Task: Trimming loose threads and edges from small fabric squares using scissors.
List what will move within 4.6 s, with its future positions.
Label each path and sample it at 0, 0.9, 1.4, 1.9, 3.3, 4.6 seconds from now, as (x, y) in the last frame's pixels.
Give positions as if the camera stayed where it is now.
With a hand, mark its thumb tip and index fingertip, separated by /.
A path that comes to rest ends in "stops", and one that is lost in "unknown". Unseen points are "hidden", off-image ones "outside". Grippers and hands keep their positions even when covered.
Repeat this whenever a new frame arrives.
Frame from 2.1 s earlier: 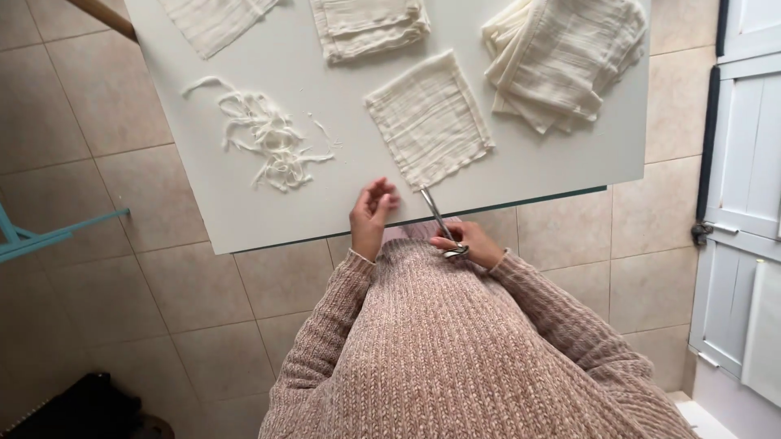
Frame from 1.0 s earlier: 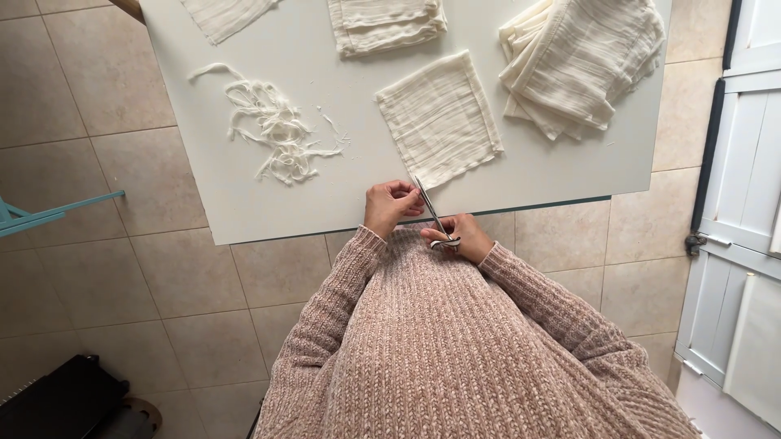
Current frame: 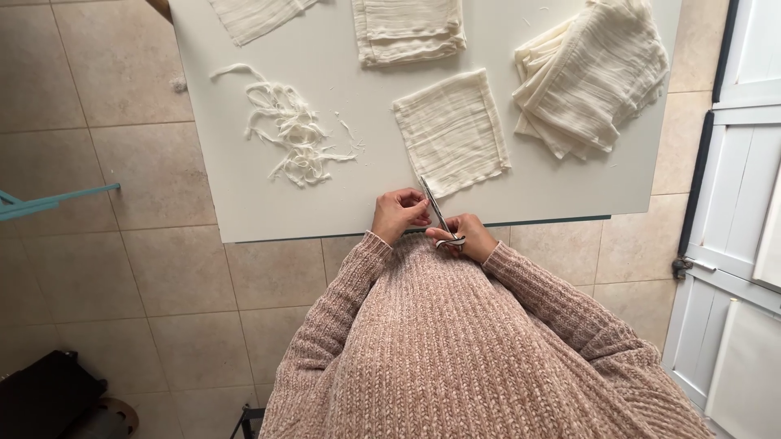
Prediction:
metal scissors: (439, 216) (438, 204) (436, 198) (432, 189) (421, 169) (413, 151)
left hand: (425, 204)/(425, 202) (425, 208)/(426, 206) (426, 207)/(427, 206) (428, 210)/(428, 207) (429, 213)/(426, 212) (429, 220)/(427, 216)
right hand: (429, 235)/(437, 246) (429, 222)/(438, 234) (428, 215)/(437, 226) (422, 206)/(435, 217) (411, 184)/(425, 197) (403, 168)/(416, 182)

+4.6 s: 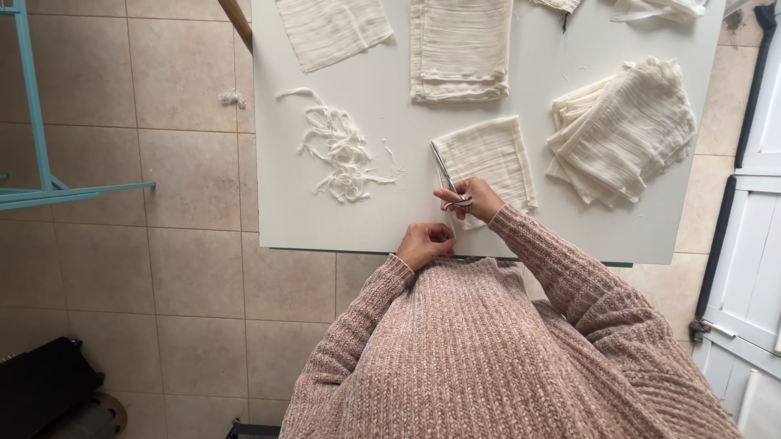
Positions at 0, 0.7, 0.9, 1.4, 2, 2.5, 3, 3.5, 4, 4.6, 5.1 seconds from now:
metal scissors: (448, 179) (448, 174) (456, 182) (501, 202) (564, 206) (565, 132) (620, 186) (686, 231) (638, 203) (534, 236) (491, 284)
cream fabric square: (486, 167) (486, 166) (484, 168) (488, 169) (487, 180) (484, 103) (455, 65) stops
cream fabric square: (630, 129) (630, 129) (630, 129) (630, 129) (630, 129) (630, 129) (630, 129) (634, 143) (529, 130) (495, 184) (488, 188)
thin cream fabric strip: (448, 216) (448, 216) (423, 197) (387, 175) hidden hidden hidden hidden hidden hidden hidden
left hand: (454, 245)/(453, 241) (453, 247)/(453, 243) (400, 211)/(399, 208) (483, 209)/(484, 176) (497, 152)/(488, 116) (535, 74)/(549, 55) (652, 87)/(650, 56) (715, 102)/(712, 91) (511, 175)/(511, 151) (453, 227)/(454, 214) (468, 244)/(465, 244)
right hand: (437, 194)/(446, 208) (435, 185)/(444, 202) (446, 204)/(450, 199) (488, 204)/(504, 191) (550, 201)/(566, 197) (544, 130)/(562, 130) (615, 169)/(627, 170) (666, 211)/(676, 223) (611, 187)/(634, 194) (502, 242)/(521, 227) (487, 302)/(489, 306)

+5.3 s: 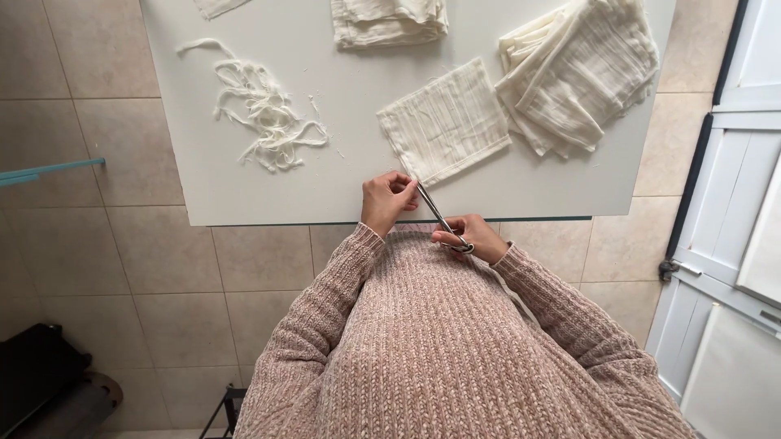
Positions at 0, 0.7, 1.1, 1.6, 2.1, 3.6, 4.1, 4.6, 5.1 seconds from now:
metal scissors: (442, 221) (428, 216) (428, 217) (424, 209) (420, 199) (407, 165) (405, 156) (407, 154) (437, 154)
thin cream fabric strip: hidden hidden hidden hidden hidden (395, 163) (394, 157) (396, 157) (321, 146)
left hand: (415, 183)/(413, 184) (403, 188)/(406, 189) (404, 190)/(406, 191) (404, 192)/(407, 191) (406, 193)/(408, 191) (408, 196)/(408, 196) (413, 200)/(411, 199) (413, 201)/(413, 199) (376, 183)/(373, 166)
right hand: (434, 236)/(439, 240) (419, 234)/(424, 239) (419, 236)/(425, 243) (413, 228)/(421, 238) (408, 216)/(418, 228) (398, 184)/(412, 198) (394, 175)/(406, 190) (396, 172)/(410, 184) (423, 156)/(439, 144)

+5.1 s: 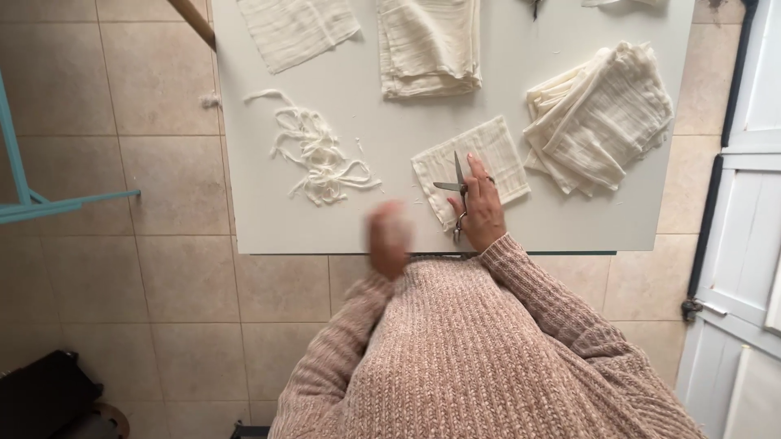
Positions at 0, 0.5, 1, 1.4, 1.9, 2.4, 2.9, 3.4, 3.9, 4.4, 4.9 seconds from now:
metal scissors: (461, 193) (472, 202) (479, 185) (460, 256) (446, 254) (445, 252) (445, 251) (448, 252) (443, 245) (443, 241) (441, 232)
cream fabric square: (471, 172) (462, 163) (454, 167) (463, 162) stops
left hand: (406, 217)/(403, 202) (414, 199)/(432, 176) (416, 219)/(426, 203) (414, 220)/(415, 214) (431, 220)/(431, 221) (432, 220)/(430, 221) (432, 219)/(432, 220) (427, 216)/(428, 218) (430, 218)/(430, 219) stops
right hand: (448, 195)/(463, 184) (451, 195)/(459, 175) (462, 186)/(474, 172) (445, 272)/(451, 280) (430, 266)/(434, 273) (430, 265)/(436, 275) (430, 264)/(436, 274) (432, 266)/(439, 277) (429, 259)/(436, 271) (429, 255)/(437, 268) (425, 246)/(434, 262)

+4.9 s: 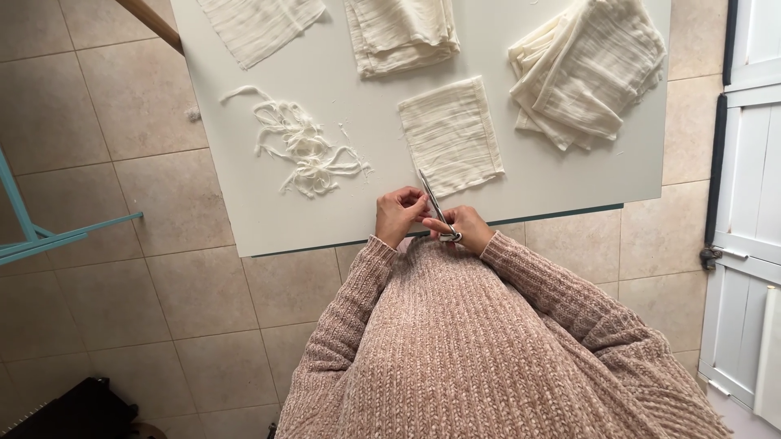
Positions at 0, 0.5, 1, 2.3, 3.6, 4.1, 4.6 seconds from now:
metal scissors: (437, 209) (436, 201) (434, 194) (428, 173) (416, 155) (417, 151) (414, 145)
thin cream fabric strip: hidden hidden hidden (416, 174) (419, 184) stops
left hand: (426, 198)/(427, 199) (426, 200)/(427, 201) (427, 199)/(425, 202) (428, 203)/(428, 208) (429, 210)/(429, 211) stops
right hand: (423, 225)/(434, 240) (422, 218)/(434, 233) (423, 210)/(432, 224) (418, 191)/(431, 203) (405, 171)/(417, 185) (403, 169)/(416, 182) (401, 161)/(414, 175)

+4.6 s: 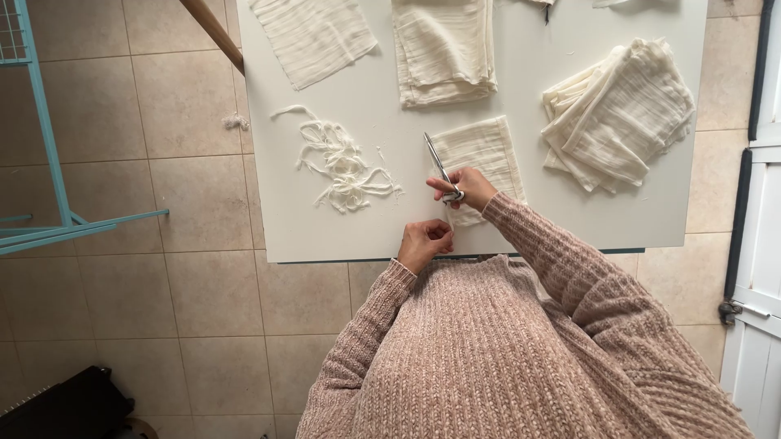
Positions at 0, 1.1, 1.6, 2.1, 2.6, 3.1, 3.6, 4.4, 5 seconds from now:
metal scissors: (442, 169) (525, 154) (617, 58) (692, 204) (658, 152) (482, 186) (501, 234) (456, 266) (455, 267)
cream fabric square: (480, 166) (466, 171) (443, 27) (431, 61) stops
cream fabric square: (628, 112) (628, 112) (628, 112) (628, 115) (545, 135) (492, 151) (484, 179) stops
left hand: (453, 235)/(451, 237) (464, 146)/(457, 139) (536, 18)/(542, 1) (635, 120)/(618, 115) (567, 177)/(550, 133) (433, 231)/(433, 215) (439, 234)/(427, 206) (429, 228)/(432, 222) (427, 223)/(436, 223)
right hand: (428, 184)/(439, 198) (509, 164)/(523, 160) (602, 67)/(614, 55) (666, 187)/(678, 195) (605, 152)/(636, 153) (477, 181)/(481, 167) (476, 245)/(486, 228) (447, 279)/(450, 285) (444, 280)/(447, 285)

